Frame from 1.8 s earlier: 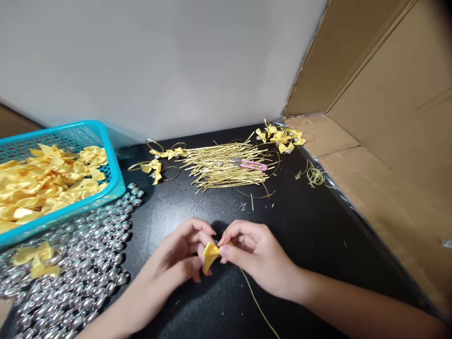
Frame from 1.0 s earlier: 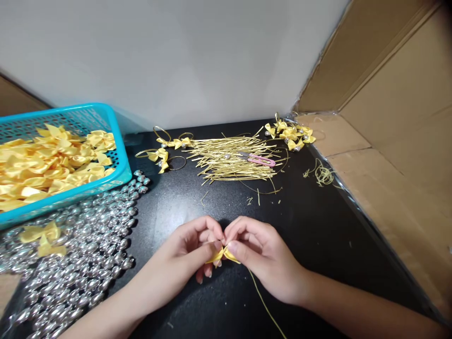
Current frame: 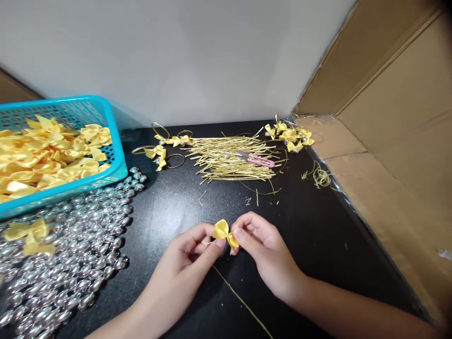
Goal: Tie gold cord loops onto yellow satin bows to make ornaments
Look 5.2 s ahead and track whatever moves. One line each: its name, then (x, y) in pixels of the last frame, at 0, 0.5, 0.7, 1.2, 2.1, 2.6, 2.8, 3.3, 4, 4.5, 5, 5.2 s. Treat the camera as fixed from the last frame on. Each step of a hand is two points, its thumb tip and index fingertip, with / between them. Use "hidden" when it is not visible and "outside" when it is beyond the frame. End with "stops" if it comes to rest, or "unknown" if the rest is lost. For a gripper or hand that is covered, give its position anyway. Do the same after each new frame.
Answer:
yellow satin bow: (225, 234) (225, 238) (225, 238) (227, 240) (228, 244) (225, 240) (224, 241) (229, 242) (228, 239) (227, 242) (224, 240) (223, 238)
gold cord: (239, 299) (240, 301) (236, 302) (232, 305) (232, 306) (232, 305) (230, 305) (231, 305) (230, 303) (232, 303) (231, 301) (232, 299)
left hand: (229, 239)/(230, 254) (229, 245)/(220, 266) (230, 242)/(219, 264) (229, 245)/(225, 262) (229, 244)/(224, 268) (226, 240)/(221, 261) (223, 240)/(221, 260) (231, 243)/(229, 262) (230, 241)/(219, 265) (225, 236)/(217, 264) (220, 235)/(219, 261) (220, 232)/(222, 257)
right hand: (231, 229)/(234, 237) (237, 242)/(232, 250) (237, 240)/(232, 247) (240, 236)/(234, 241) (237, 240)/(230, 249) (230, 241)/(225, 247) (230, 243)/(225, 246) (233, 238)/(228, 246) (236, 232)/(230, 240) (234, 239)/(222, 251) (230, 237)/(223, 248) (229, 236)/(225, 246)

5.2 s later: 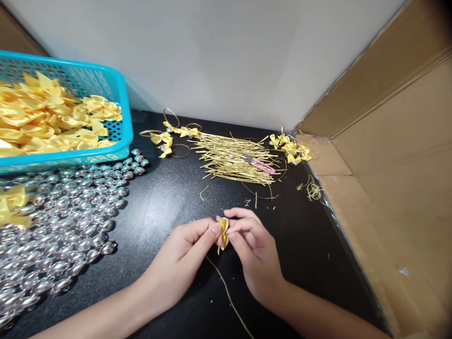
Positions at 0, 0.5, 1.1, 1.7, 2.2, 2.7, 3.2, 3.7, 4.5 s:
left hand: (221, 227)/(219, 253) (221, 227)/(213, 255) (224, 241)/(208, 264) (221, 240)/(223, 244) (222, 242)/(222, 249) (223, 244)/(225, 248) (223, 242)/(222, 253) (223, 244)/(225, 248) (225, 242)/(225, 248)
right hand: (229, 233)/(225, 241) (235, 230)/(233, 237) (237, 230)/(235, 236) (244, 232)/(239, 237) (242, 239)/(233, 245) (245, 240)/(236, 244) (241, 242)/(231, 250) (237, 237)/(228, 244) (234, 242)/(234, 240)

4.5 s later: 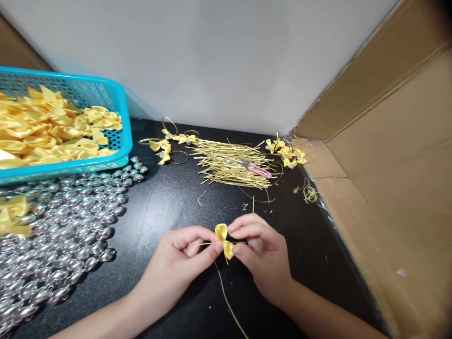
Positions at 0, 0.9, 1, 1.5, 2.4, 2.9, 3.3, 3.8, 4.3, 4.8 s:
yellow satin bow: (224, 241) (228, 250) (227, 248) (228, 246) (226, 243) (224, 238) (224, 237) (221, 239) (232, 243) (233, 249)
left hand: (223, 246)/(223, 253) (229, 253)/(222, 267) (229, 250)/(219, 266) (229, 248)/(219, 262) (229, 243)/(223, 257) (225, 244)/(224, 256) (224, 245)/(223, 258) (224, 243)/(219, 260) (218, 241)/(227, 244) (221, 242)/(220, 254)
right hand: (230, 246)/(231, 244) (230, 248)/(233, 258) (227, 250)/(231, 256) (233, 247)/(234, 250) (234, 241)/(230, 231) (231, 253)/(229, 243) (231, 252)/(227, 244) (231, 243)/(231, 242) (231, 236)/(234, 242) (233, 235)/(235, 246)

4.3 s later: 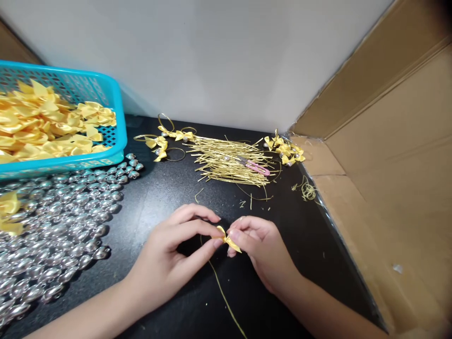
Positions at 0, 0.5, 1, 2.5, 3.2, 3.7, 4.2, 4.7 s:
yellow satin bow: (228, 240) (229, 246) (226, 247) (224, 245) (224, 249) (225, 248) (224, 249) (219, 238)
gold cord: (222, 294) (227, 296) (226, 298) stops
left hand: (214, 239)/(223, 242) (217, 240)/(216, 252) (214, 243)/(217, 253) (216, 244)/(222, 254) (215, 244)/(219, 255) (214, 245)/(219, 254) (215, 243)/(220, 252) (210, 238)/(214, 244)
right hand: (228, 233)/(230, 239) (228, 232)/(232, 243) (226, 232)/(229, 245) (231, 225)/(230, 239) (228, 233)/(227, 249) (234, 230)/(230, 242) (228, 234)/(227, 250) (230, 248)/(233, 242)

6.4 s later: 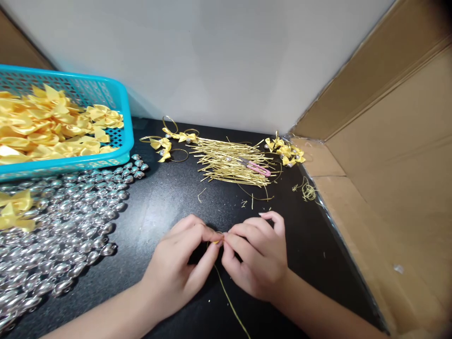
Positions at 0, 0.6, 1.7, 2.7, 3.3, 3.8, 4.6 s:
yellow satin bow: (218, 242) (225, 238) (214, 219) (220, 222) (231, 240) (231, 239) (230, 257)
gold cord: (229, 299) (226, 302) (224, 236) (245, 240) (260, 232) (247, 225) (253, 217)
left hand: (212, 241)/(220, 246) (213, 238)/(214, 247) (207, 218)/(206, 226) (199, 219)/(204, 230) (204, 252)/(223, 251) (213, 238)/(219, 248) (218, 242)/(223, 248)
right hand: (228, 242)/(225, 241) (239, 242)/(231, 254) unknown

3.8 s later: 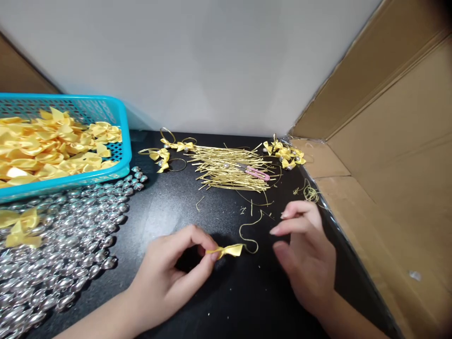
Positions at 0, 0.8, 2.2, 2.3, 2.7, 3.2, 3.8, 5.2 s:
yellow satin bow: (227, 250) (228, 269) (222, 251) (221, 251) (221, 249) (220, 248) (219, 246) (210, 237)
gold cord: (244, 235) (250, 226) (240, 238) (240, 236) (241, 232) (240, 232) (238, 231) (241, 241)
pink thread snips: (254, 173) (254, 173) (260, 160) (265, 186) (238, 264) (236, 260) (237, 253) (242, 171)
left hand: (209, 250)/(214, 261) (215, 253)/(219, 260) (207, 257)/(215, 270) (208, 262)/(217, 272) (204, 262)/(218, 271) (206, 263)/(217, 271) (208, 257)/(215, 271) (210, 238)/(213, 244)
right hand: (273, 239)/(272, 238) (231, 261)/(230, 279) (261, 168)/(259, 169) (265, 188)/(260, 191) (242, 272)/(239, 274) (242, 267)/(239, 272) (245, 255)/(243, 262) (221, 236)/(224, 245)

